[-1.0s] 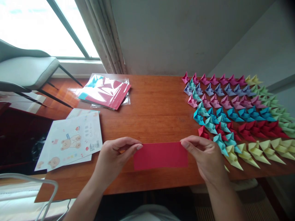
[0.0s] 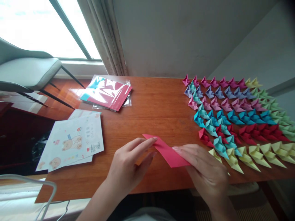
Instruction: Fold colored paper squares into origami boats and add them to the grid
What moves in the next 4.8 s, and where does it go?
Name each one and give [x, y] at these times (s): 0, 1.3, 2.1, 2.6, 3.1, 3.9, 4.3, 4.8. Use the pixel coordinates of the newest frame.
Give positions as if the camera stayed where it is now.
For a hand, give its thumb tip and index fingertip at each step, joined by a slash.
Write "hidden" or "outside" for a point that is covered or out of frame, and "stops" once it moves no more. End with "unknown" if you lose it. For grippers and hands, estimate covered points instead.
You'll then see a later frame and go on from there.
red origami paper: [167, 152] [168, 162] [169, 164] [169, 164] [171, 160] [171, 157] [168, 155] [169, 159]
left hand: [150, 152]/[157, 140] [164, 155]/[165, 160] [163, 157]/[165, 162] [164, 157]/[166, 162] [163, 155]/[161, 151] [157, 154]/[158, 152] [156, 151]/[156, 148] [161, 151]/[158, 153]
right hand: [184, 159]/[175, 153] [170, 152]/[170, 149] [172, 153]/[171, 154] [172, 153]/[172, 155] [178, 149]/[179, 151] [179, 153]/[178, 155] [177, 153]/[175, 154] [180, 149]/[180, 152]

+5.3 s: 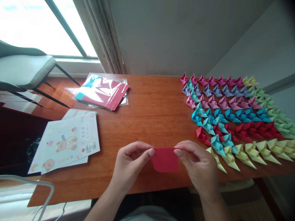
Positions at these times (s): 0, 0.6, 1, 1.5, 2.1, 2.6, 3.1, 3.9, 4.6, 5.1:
red origami paper: [165, 160] [166, 158] [169, 153] [174, 149] [167, 161] [166, 161] [157, 165] [159, 158] [159, 161] [158, 161]
left hand: [155, 151]/[153, 152] [157, 149]/[157, 151] [160, 153]/[161, 156] [162, 154]/[163, 162] [156, 149]/[155, 156] [159, 159]/[163, 147] [147, 153]/[151, 155] [147, 158]/[153, 150] [148, 158]/[155, 149] [148, 158]/[156, 147]
right hand: [175, 151]/[175, 152] [177, 147]/[177, 148] [180, 143]/[180, 144] [187, 142]/[187, 141] [178, 150]/[176, 149] [174, 152]/[172, 155] [171, 144]/[170, 146] [172, 148]/[176, 148] [172, 169]/[163, 168] [171, 172]/[162, 169]

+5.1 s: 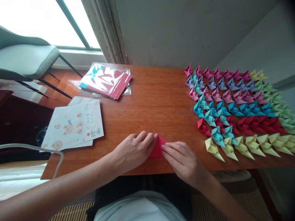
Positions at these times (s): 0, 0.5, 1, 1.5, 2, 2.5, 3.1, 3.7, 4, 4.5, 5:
left hand: [149, 144]/[156, 136] [149, 145]/[156, 135] [149, 145]/[156, 135] [151, 148]/[155, 142] [152, 155]/[160, 146] stops
right hand: [170, 158]/[161, 155] [171, 157]/[162, 154] [171, 157]/[162, 153] [170, 158]/[162, 153] [170, 158]/[161, 153] [168, 138]/[166, 137] [161, 134]/[168, 137] [181, 148]/[183, 148] [183, 147]/[185, 149] [177, 149]/[185, 148] [181, 149]/[182, 149]

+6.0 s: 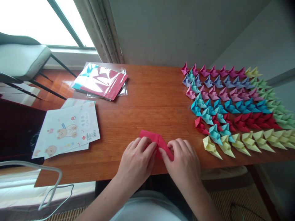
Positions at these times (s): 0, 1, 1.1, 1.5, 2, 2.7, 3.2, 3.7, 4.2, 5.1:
left hand: [153, 151]/[157, 147] [148, 140]/[151, 136] [145, 139]/[150, 134] [146, 141]/[152, 132] [147, 141]/[152, 132] [145, 140]/[152, 131] [145, 140]/[152, 130] [146, 140]/[152, 130] [150, 145]/[153, 141] [150, 149]/[154, 144]
right hand: [163, 148]/[168, 151] [173, 135]/[173, 133] [171, 134]/[171, 134] [171, 133]/[170, 133] [170, 134]/[168, 134] [166, 146]/[157, 140] [163, 150]/[156, 143] stops

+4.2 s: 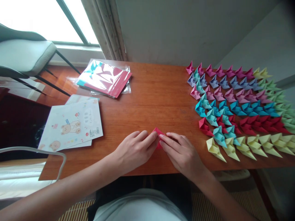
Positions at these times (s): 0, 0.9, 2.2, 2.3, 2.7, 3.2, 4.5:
red origami paper: [158, 138] [158, 137] [161, 139] [161, 140] [161, 140] [161, 139] [158, 149]
left hand: [153, 143]/[156, 140] [153, 148]/[157, 143] [152, 148]/[158, 143] [152, 148]/[159, 142] [152, 148]/[159, 143] [152, 148]/[158, 143] [154, 136]/[156, 131]
right hand: [167, 149]/[158, 142] [167, 148]/[158, 143] [158, 127]/[162, 129] [158, 127]/[162, 129] [158, 126]/[163, 127] [165, 134]/[172, 134] [173, 137]/[170, 139]

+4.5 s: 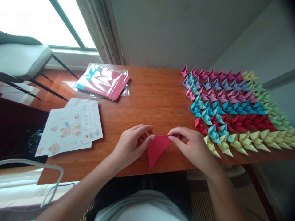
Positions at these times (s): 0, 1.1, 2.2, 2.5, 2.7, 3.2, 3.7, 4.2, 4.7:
red origami paper: [157, 148] [156, 125] [152, 126] [153, 127] [156, 129] [159, 131] [160, 132] stops
left hand: [153, 135]/[155, 131] [150, 127]/[148, 122] [154, 134]/[150, 118] [155, 134]/[152, 120] [157, 137]/[155, 122] [159, 139]/[157, 124] stops
right hand: [171, 136]/[169, 138] [162, 136]/[161, 134] [160, 141]/[156, 134] [156, 145]/[155, 136] [158, 144]/[156, 135] [159, 147]/[158, 136] [161, 142]/[159, 134] [161, 133]/[160, 128] [164, 132]/[161, 129]

